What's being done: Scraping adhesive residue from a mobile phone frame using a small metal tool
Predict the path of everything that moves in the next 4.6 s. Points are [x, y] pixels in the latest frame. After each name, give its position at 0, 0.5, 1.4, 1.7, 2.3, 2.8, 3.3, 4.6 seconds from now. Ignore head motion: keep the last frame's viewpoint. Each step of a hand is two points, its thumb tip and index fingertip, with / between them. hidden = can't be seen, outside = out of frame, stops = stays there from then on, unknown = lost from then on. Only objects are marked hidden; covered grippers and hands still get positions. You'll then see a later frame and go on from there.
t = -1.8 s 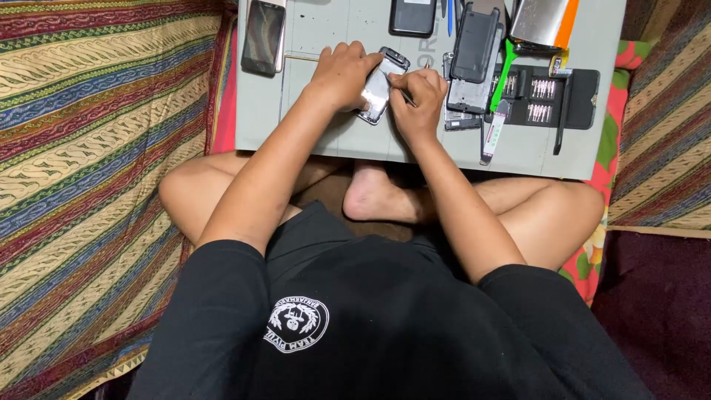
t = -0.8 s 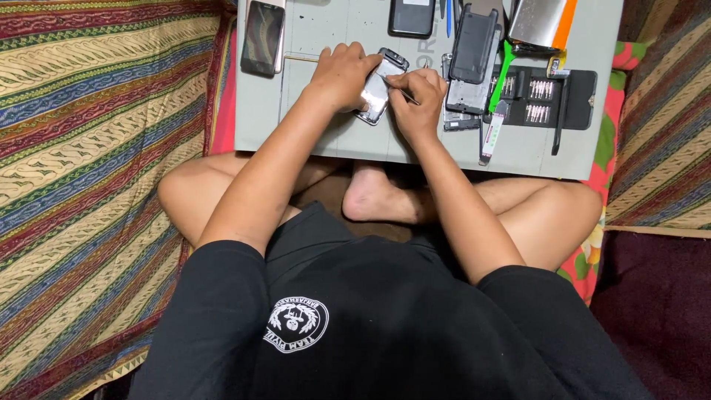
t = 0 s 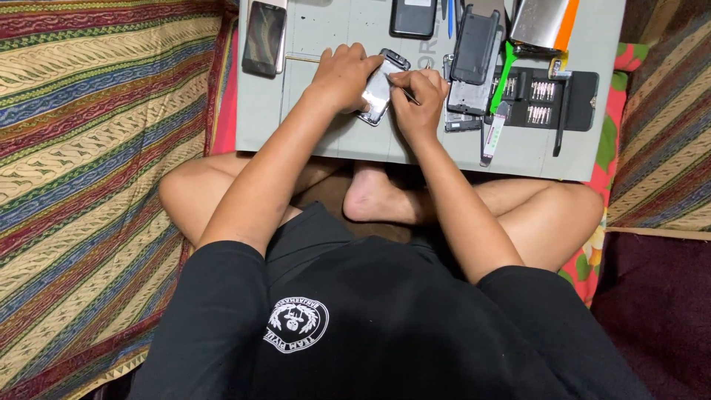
left hand: [362, 110]/[377, 55] [362, 110]/[376, 56] [361, 110]/[378, 57] [362, 110]/[378, 58] [364, 107]/[370, 78] [366, 107]/[377, 72] [362, 105]/[381, 63] [364, 105]/[377, 64]

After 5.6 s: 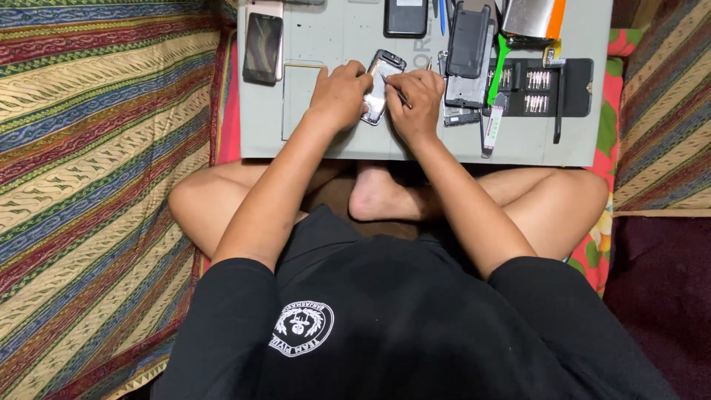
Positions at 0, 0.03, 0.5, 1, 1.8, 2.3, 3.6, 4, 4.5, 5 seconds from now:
left hand: [361, 107]/[364, 89] [362, 107]/[364, 88] [370, 125]/[368, 81] [369, 125]/[366, 82] [370, 126]/[367, 82] [370, 127]/[367, 82] [373, 127]/[365, 75] [390, 121]/[371, 84] stops

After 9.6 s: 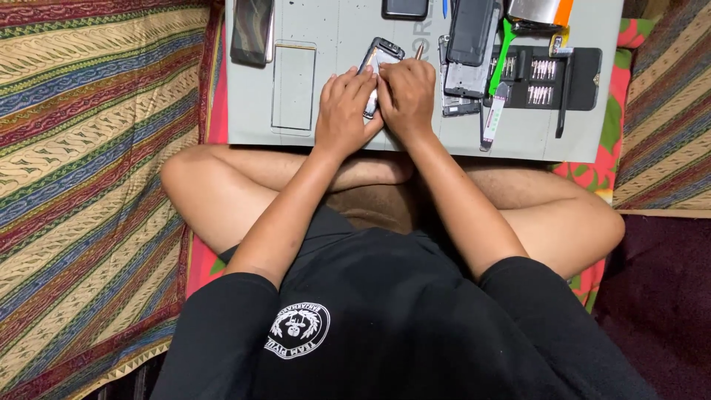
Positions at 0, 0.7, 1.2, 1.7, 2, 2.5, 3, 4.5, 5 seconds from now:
small metal scraping tool: [389, 91] [390, 93] [398, 80] [393, 86] [398, 86] [397, 81] [394, 90] [400, 93] [395, 101]
left hand: [380, 109]/[373, 75] [380, 110]/[373, 76] [375, 116]/[374, 74] [371, 117]/[369, 56] [368, 120]/[367, 74] [355, 109]/[360, 82] [354, 110]/[358, 83] [360, 106]/[358, 89] [357, 98]/[363, 86]
right hand: [380, 77]/[381, 75] [381, 80]/[383, 80] [387, 72]/[385, 73] [381, 80]/[380, 77] [382, 76]/[383, 71] [386, 75]/[386, 71] [385, 81]/[387, 79] [388, 84]/[384, 80] [387, 93]/[382, 85]

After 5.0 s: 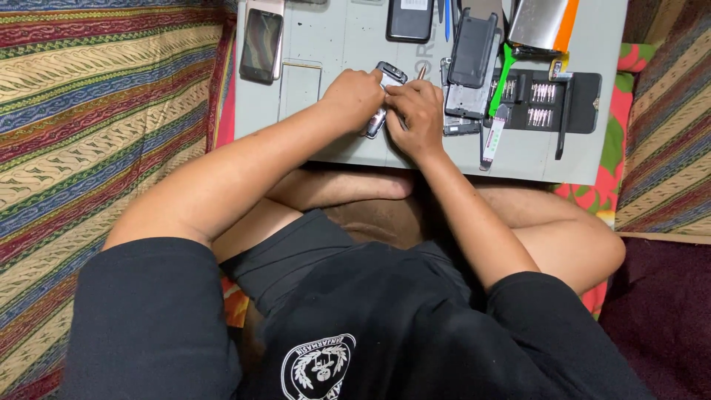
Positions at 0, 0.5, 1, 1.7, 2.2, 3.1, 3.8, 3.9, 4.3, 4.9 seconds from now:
left hand: [359, 111]/[366, 100] [361, 111]/[367, 98] [367, 100]/[368, 98] [366, 99]/[367, 97] [365, 99]/[368, 98] [365, 93]/[376, 87] [365, 96]/[368, 98] [364, 98]/[368, 98] [363, 97]/[366, 97] [365, 99]/[374, 94]

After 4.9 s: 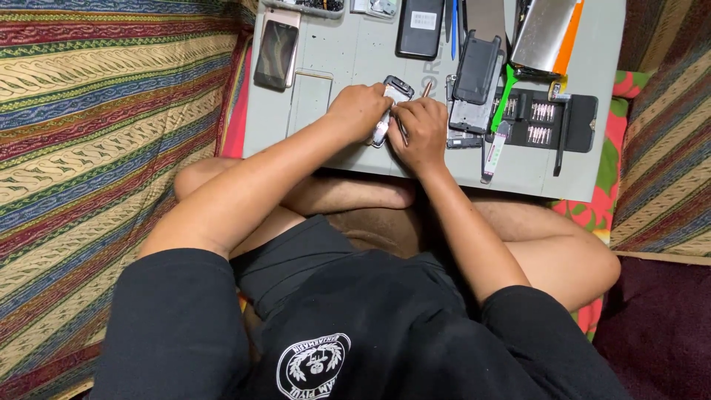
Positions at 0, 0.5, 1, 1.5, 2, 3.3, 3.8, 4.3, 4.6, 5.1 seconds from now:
small metal scraping tool: [400, 129] [400, 127] [401, 127] [402, 125] [399, 122] [410, 117] stops
left hand: [371, 110]/[380, 106] [374, 106]/[382, 101] [374, 107]/[385, 101] [374, 105]/[384, 99] [373, 106]/[382, 102] [364, 138]/[384, 73] stops

